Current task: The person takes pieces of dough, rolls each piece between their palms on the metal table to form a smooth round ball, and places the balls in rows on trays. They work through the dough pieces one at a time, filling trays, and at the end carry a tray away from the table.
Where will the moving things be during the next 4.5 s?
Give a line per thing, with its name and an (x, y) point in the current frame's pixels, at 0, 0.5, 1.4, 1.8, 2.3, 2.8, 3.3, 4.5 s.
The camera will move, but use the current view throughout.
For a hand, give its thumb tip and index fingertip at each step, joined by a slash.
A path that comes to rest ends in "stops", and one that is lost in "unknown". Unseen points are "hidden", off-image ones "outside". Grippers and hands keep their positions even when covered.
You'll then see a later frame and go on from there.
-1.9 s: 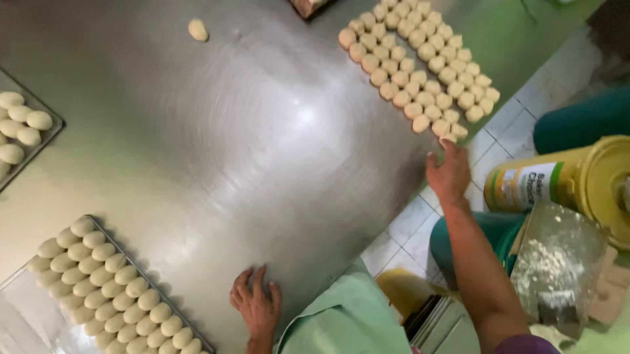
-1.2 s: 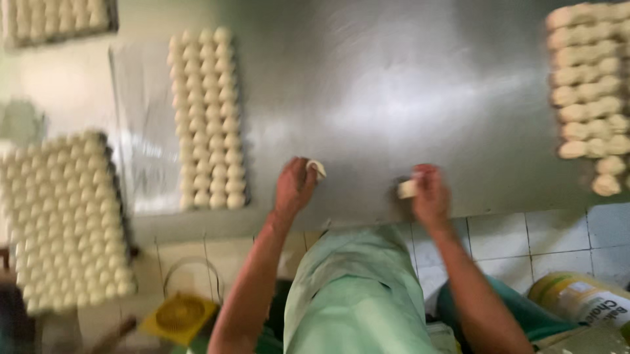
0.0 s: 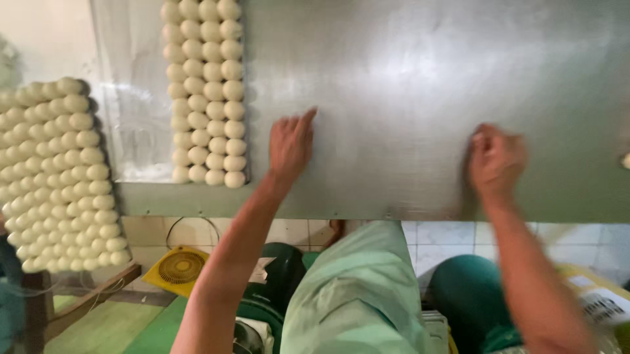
dough ball: (292, 138) (291, 90) outside outside stops
dough ball: (489, 149) (487, 83) outside outside stops
dough ball: hidden hidden hidden hidden hidden (423, 162) (359, 151) (357, 86)
dough ball: hidden hidden hidden hidden hidden (430, 182) (434, 154) (453, 79)
left hand: (313, 128)/(317, 107) (302, 92)/(310, 76) (183, 22)/outside (175, 55)/(149, 20) (338, 160)/(342, 141) (414, 156)/(420, 148) (379, 154)/(384, 138) (379, 83)/(384, 78)
right hand: (476, 131)/(480, 127) (474, 76)/(477, 71) (188, 10)/outside (356, 128)/(359, 115) (610, 147)/outside (442, 182)/(434, 161) (410, 139)/(416, 131) (433, 73)/(439, 74)

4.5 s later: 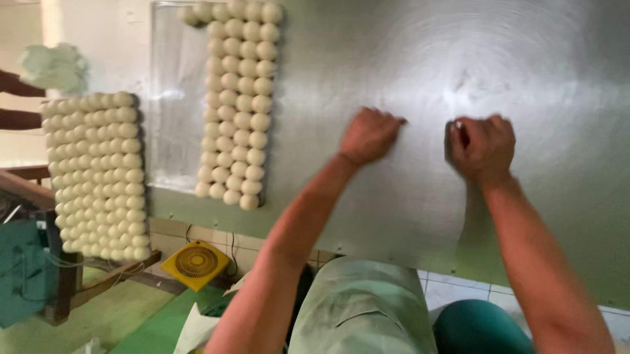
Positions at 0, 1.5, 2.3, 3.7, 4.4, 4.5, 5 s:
dough ball: (374, 131) (195, 26) stops
dough ball: (471, 140) (210, 26) stops
dough ball: hidden hidden hidden hidden (392, 178) (341, 186) (390, 139)
dough ball: hidden hidden hidden hidden (449, 215) (488, 234) (516, 149)
left hand: (398, 128)/(403, 124) (232, 89)/(205, 59) outside (400, 173)/(401, 151) (401, 159)/(394, 164) (345, 160)/(343, 166) (420, 137)/(425, 122)
right hand: (454, 126)/(460, 128) (370, 162)/(377, 146) (613, 235)/outside outside (450, 194)/(443, 192) (489, 202)/(486, 202) (506, 135)/(512, 140)

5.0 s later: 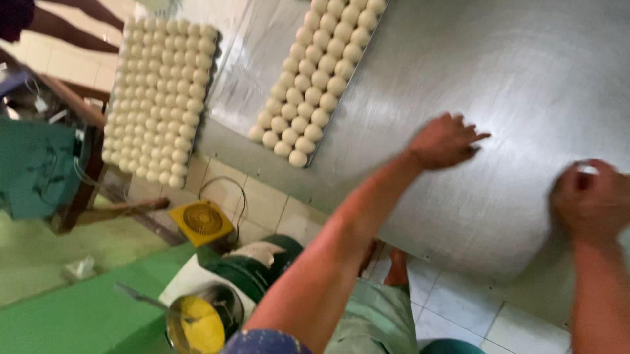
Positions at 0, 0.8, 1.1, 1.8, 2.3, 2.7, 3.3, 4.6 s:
dough ball: (453, 140) (437, 172) (444, 84) (294, 23) (296, 8) outside stops
dough ball: (587, 182) (551, 213) outside (347, 20) (328, 8) outside stops
dough ball: hidden hidden hidden hidden hidden hidden (461, 174) (393, 119)
dough ball: hidden hidden hidden hidden hidden hidden (471, 206) outside
left hand: (481, 147)/(491, 134) (451, 171)/(464, 159) (450, 93)/(470, 81) (301, 45)/(300, 14) (290, 58)/(276, 31) (402, 178)/(415, 162) (457, 161)/(446, 166) (402, 121)/(420, 106)
right hand: (574, 169)/(578, 176) (539, 193)/(547, 189) (607, 134)/(606, 135) (353, 43)/(355, 17) (392, 104)/(403, 84) outside (467, 184)/(461, 176) (614, 198)/(611, 197)

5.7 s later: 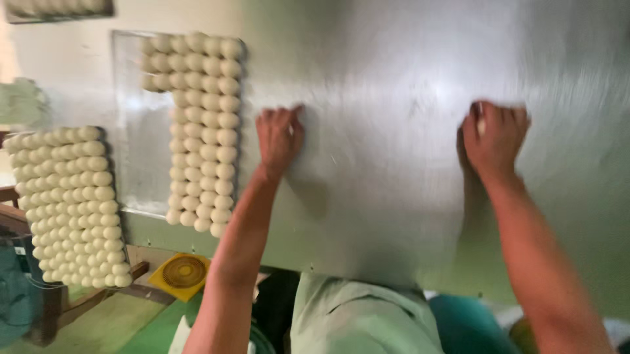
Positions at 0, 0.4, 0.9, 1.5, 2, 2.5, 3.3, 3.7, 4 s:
dough ball: (282, 130) (212, 125) (165, 97) stops
dough ball: (483, 127) (323, 101) (172, 97) stops
dough ball: hidden hidden hidden hidden (449, 173) (310, 227) (313, 144) (320, 195) (288, 132)
dough ball: hidden hidden hidden hidden (461, 191) (416, 242) (447, 156) (427, 200) (486, 138)
left hand: (296, 126)/(302, 110) (238, 131)/(231, 117) (192, 106)/(184, 87) (331, 207)/(332, 189) (337, 172)/(336, 159) (325, 223)/(328, 210) (332, 137)/(340, 126) (339, 182)/(343, 168) (298, 125)/(306, 110)
right hand: (472, 118)/(477, 113) (342, 111)/(333, 89) (202, 105)/(193, 86) outside (435, 167)/(440, 164) (417, 227)/(424, 216) (435, 142)/(444, 139) (422, 178)/(426, 173) (477, 126)/(476, 128)

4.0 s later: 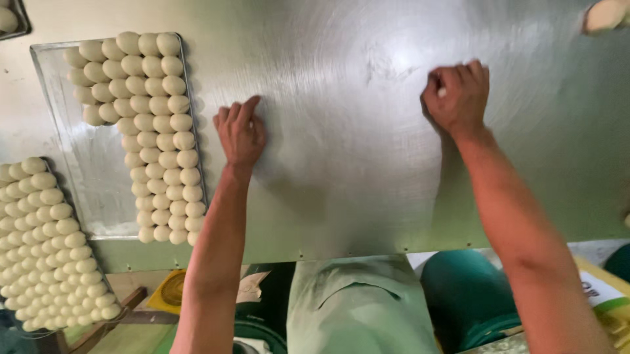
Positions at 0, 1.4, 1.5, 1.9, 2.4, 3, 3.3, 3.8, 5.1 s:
dough ball: (242, 126) (103, 128) stops
dough ball: (444, 91) (119, 126) stops
dough ball: hidden hidden hidden (582, 24) (273, 191) (266, 172) (319, 161) (304, 179) (249, 150)
dough ball: hidden hidden hidden (588, 37) (416, 196) (460, 177) (410, 131) (399, 161) (354, 106)
left hand: (253, 117)/(258, 99) (269, 189)/(265, 168) (304, 195)/(300, 175) (286, 173)/(284, 159) (274, 174)/(282, 174) (288, 149)/(290, 133) (349, 154)/(353, 136) (331, 163)/(334, 145) (273, 145)/(267, 130)
right hand: (434, 82)/(434, 83) (441, 128)/(444, 121) (524, 85)/(534, 82) (543, 26)/(576, 13) (415, 179)/(420, 179) (465, 153)/(470, 152) (401, 118)/(406, 111) (387, 141)/(393, 138) (355, 110)/(355, 94)

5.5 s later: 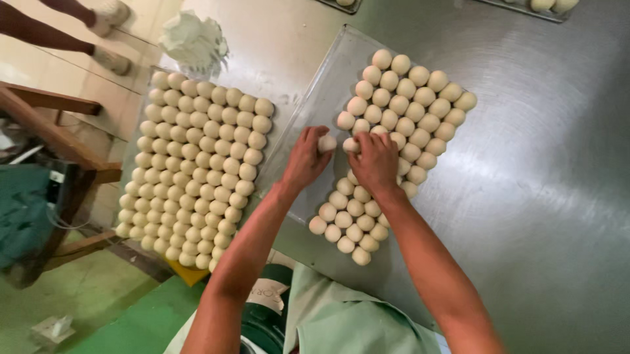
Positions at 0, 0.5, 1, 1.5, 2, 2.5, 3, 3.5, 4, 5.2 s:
dough ball: (327, 144) (345, 139) (345, 139) (345, 139) (345, 139) (345, 139) (345, 139) (345, 139) (345, 139) hidden
dough ball: (351, 146) (365, 147) (365, 147) (365, 147) (365, 147) (365, 147) (365, 147) (365, 147) (365, 147) hidden
dough ball: hidden hidden outside (500, 260) (429, 274) (411, 256) (417, 242) (425, 223) (448, 190) hidden
dough ball: hidden hidden hidden (510, 267) (513, 307) (555, 336) (564, 329) (584, 329) (602, 267) hidden
left hand: (331, 152)/(328, 130) (352, 181)/(351, 152) (423, 239)/(430, 225) (465, 253)/(473, 234) (443, 282)/(454, 271) (438, 256)/(448, 242) (443, 242)/(457, 230) (441, 221)/(458, 212) (465, 191)/(480, 187) (356, 205)/(365, 190)
right hand: (353, 147)/(360, 134) (520, 274)/(536, 270) outside (521, 262)/(504, 254) (502, 294)/(512, 293) (556, 311)/(559, 307) (575, 311)/(575, 304) (591, 308)/(585, 308) (596, 254)/(600, 257) (490, 286)/(503, 281)

